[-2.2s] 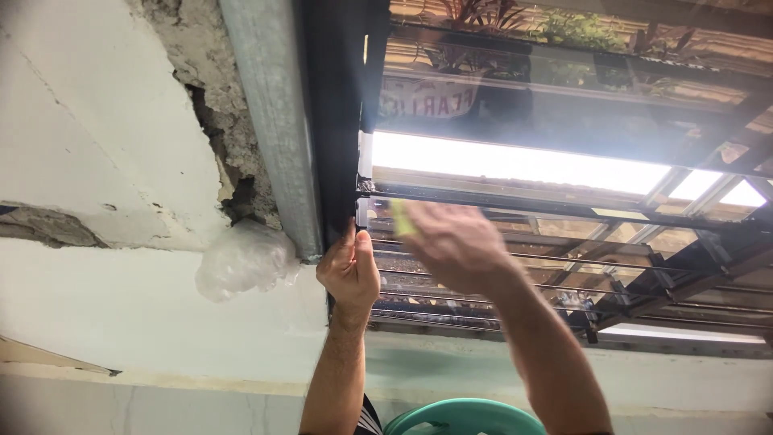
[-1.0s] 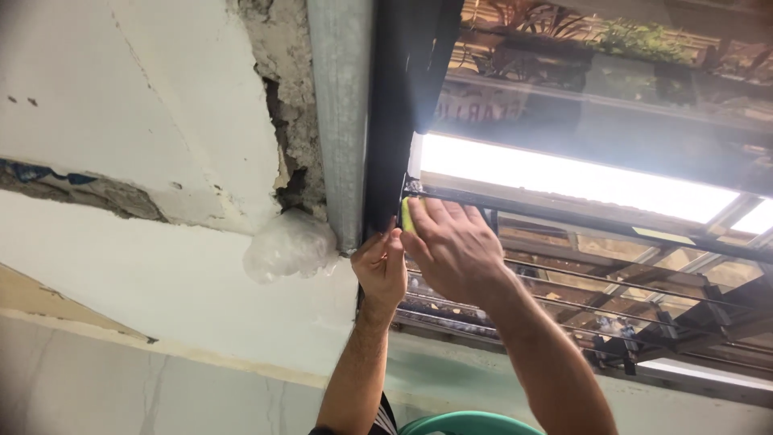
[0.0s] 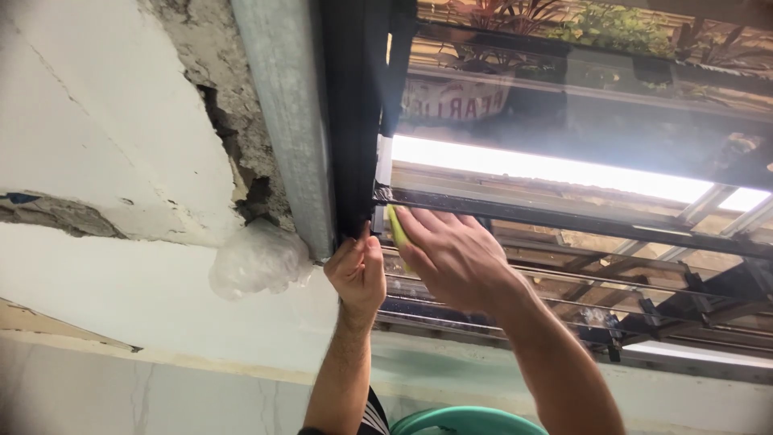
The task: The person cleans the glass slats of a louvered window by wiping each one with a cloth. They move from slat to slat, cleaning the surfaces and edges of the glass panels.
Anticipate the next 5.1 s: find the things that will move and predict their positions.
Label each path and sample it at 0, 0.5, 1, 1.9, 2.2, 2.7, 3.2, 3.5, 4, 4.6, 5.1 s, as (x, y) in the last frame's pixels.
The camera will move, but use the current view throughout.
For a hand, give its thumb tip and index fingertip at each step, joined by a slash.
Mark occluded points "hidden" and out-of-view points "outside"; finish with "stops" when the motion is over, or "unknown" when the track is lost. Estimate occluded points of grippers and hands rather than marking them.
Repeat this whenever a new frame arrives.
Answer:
yellow-green cloth with dark backing: (402, 227) (388, 239) (668, 255) (471, 233) (642, 263) (531, 248) (491, 239) (669, 270) (661, 262) (571, 251) (416, 248)
right hand: (405, 238)/(408, 231) (381, 224)/(395, 229) (649, 247)/(666, 245) (451, 239)/(463, 229) (629, 257)/(640, 250) (536, 258)/(545, 250) (481, 262)/(495, 222) (658, 237)/(643, 271) (620, 267)/(657, 219) (543, 297)/(575, 228) (425, 279)/(402, 234)

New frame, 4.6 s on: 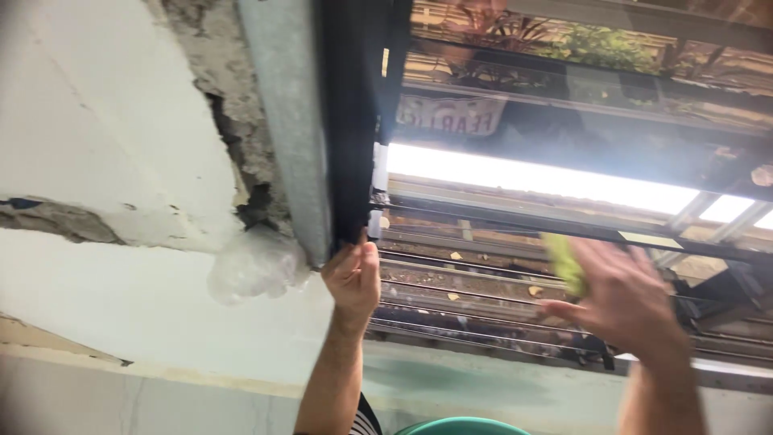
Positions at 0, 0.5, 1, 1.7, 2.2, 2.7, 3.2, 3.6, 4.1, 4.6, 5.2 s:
yellow-green cloth with dark backing: (568, 262) (415, 257) (399, 230) (732, 366) (589, 385) (585, 360) (577, 379) (524, 367) (467, 364) (577, 370) (596, 297)
left hand: (367, 245)/(368, 231) (367, 246)/(370, 230) (365, 244)/(366, 230) (398, 301)/(395, 295) (448, 316)/(451, 314) (442, 275)/(444, 289) (438, 282)/(439, 297) (470, 323)/(462, 308) (458, 342)/(453, 310) (422, 319)/(423, 308) (356, 269)/(379, 290)
right hand: (541, 308)/(571, 240) (424, 288)/(402, 243) (399, 249)/(389, 214) (752, 414)/(744, 365) (623, 362)/(610, 355) (606, 332)/(605, 339) (591, 352)/(590, 354) (560, 354)/(545, 350) (492, 361)/(476, 347) (555, 396)/(588, 385) (549, 290)/(556, 296)

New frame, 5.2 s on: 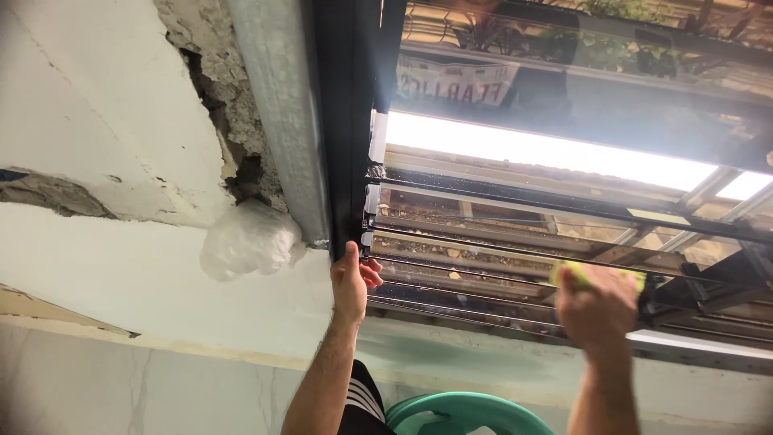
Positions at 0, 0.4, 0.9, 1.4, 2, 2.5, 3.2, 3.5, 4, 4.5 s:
yellow-green cloth with dark backing: (592, 277) (515, 272) (465, 263) (385, 249) (421, 239) (380, 246) (598, 276) (388, 251) (537, 264) (616, 270)
left hand: (349, 247)/(373, 269) (352, 250)/(367, 262) (370, 257)/(385, 261) (364, 254)/(379, 270) (361, 248)/(379, 271) (360, 251)/(371, 253) (360, 250)/(371, 255) (363, 249)/(369, 267) (365, 248)/(372, 257) (362, 248)/(371, 252)
right hand: (544, 269)/(552, 275) (494, 272)/(504, 267) (454, 269)/(456, 271) (367, 248)/(383, 242) (432, 254)/(439, 263) (367, 253)/(388, 253) (552, 266)/(572, 269) (383, 260)/(394, 236) (501, 264)/(522, 272) (580, 269)/(601, 270)

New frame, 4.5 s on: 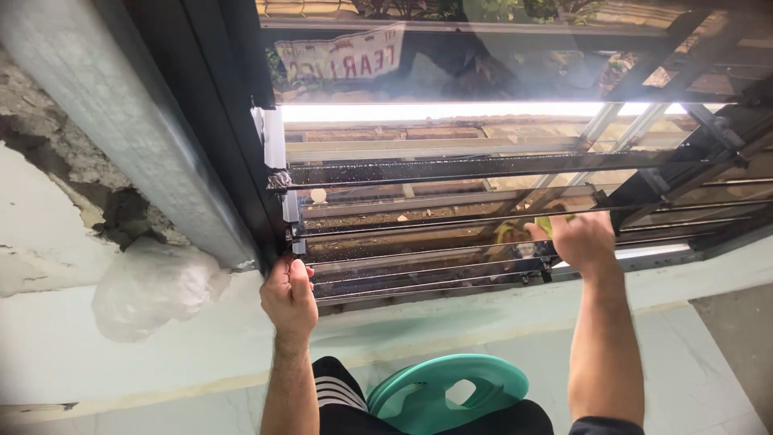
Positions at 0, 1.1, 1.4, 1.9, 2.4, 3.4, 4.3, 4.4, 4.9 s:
yellow-green cloth with dark backing: (551, 222) (563, 230) (409, 250) (481, 236) (502, 226) (345, 261) (378, 236) (487, 231) (320, 257)
right hand: (519, 229)/(538, 225) (529, 233)/(530, 231) (399, 270)/(404, 240) (466, 250)/(471, 230) (480, 228)/(479, 228) (335, 285)/(330, 241) (372, 249)/(385, 251) (463, 242)/(473, 240) (319, 284)/(318, 238)

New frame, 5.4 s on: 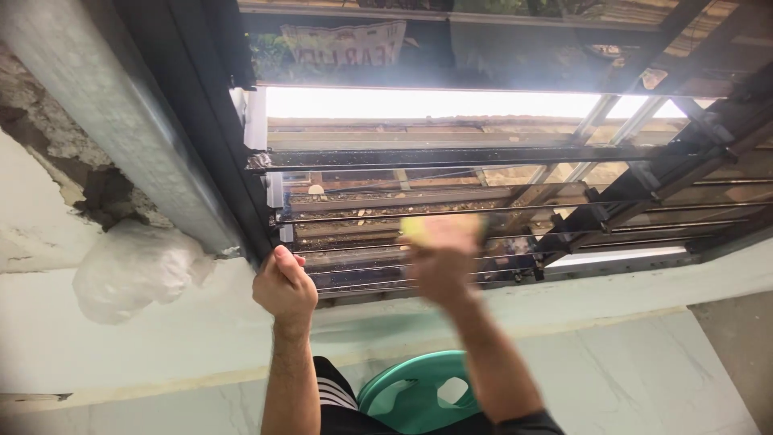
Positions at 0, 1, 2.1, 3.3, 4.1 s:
yellow-green cloth with dark backing: (432, 230) (468, 234) (329, 251) (367, 250) (310, 241)
right hand: (411, 237)/(424, 227) (446, 233)/(456, 236) (326, 265)/(336, 250) (357, 258)/(372, 238) (300, 245)/(320, 264)

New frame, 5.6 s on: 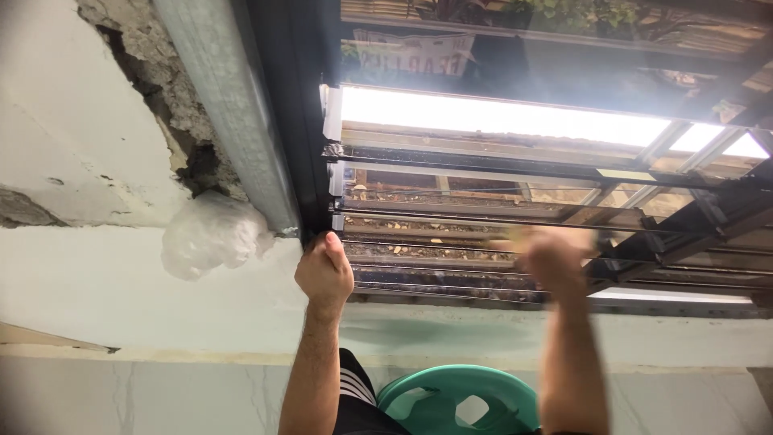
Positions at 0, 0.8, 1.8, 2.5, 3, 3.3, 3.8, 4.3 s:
yellow-green cloth with dark backing: (537, 239) (482, 233) (619, 241) (403, 234) (638, 284) (464, 255) (461, 256) (555, 270)
left hand: (330, 235)/(338, 251) (326, 230)/(341, 247) (327, 228)/(343, 245) (333, 229)/(338, 250) (334, 245)/(337, 246) (343, 256)/(337, 249) stops
right hand: (504, 231)/(510, 237) (480, 236)/(486, 244) (591, 237)/(599, 228) (402, 255)/(405, 229) (639, 296)/(650, 271) (455, 264)/(464, 248) (452, 259)/(465, 272) (504, 265)/(525, 269)

